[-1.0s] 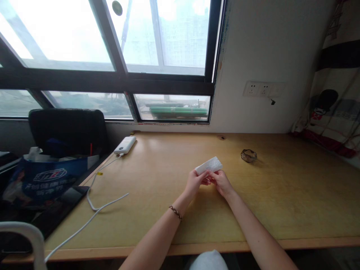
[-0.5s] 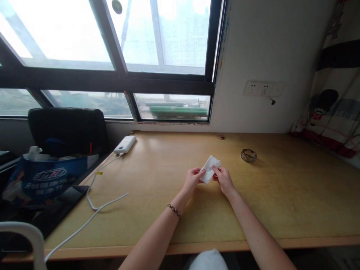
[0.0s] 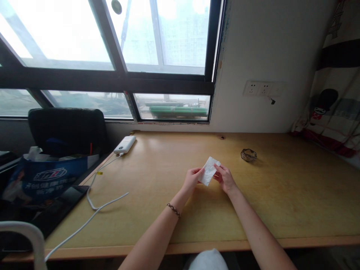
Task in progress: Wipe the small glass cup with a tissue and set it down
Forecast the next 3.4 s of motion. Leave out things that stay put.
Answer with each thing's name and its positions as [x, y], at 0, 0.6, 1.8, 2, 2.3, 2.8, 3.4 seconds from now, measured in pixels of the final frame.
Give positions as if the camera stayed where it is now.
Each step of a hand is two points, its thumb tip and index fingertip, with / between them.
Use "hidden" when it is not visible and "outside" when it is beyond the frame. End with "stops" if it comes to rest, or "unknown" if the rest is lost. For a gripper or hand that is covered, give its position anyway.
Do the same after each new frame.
folded white tissue: [209, 171] [211, 181] [213, 173] [212, 172] [215, 172] [261, 180] [265, 182]
left hand: [205, 169]/[207, 172] [209, 175]/[207, 179] [211, 178]/[209, 175] [210, 176]/[208, 174] [208, 173]/[208, 176] [207, 173]/[206, 176] [203, 169]/[208, 171]
right hand: [215, 166]/[213, 165] [213, 168]/[214, 163] [224, 163]/[225, 161] [222, 163]/[223, 162] [226, 163]/[225, 166] [267, 175]/[275, 174] [227, 167]/[228, 159]

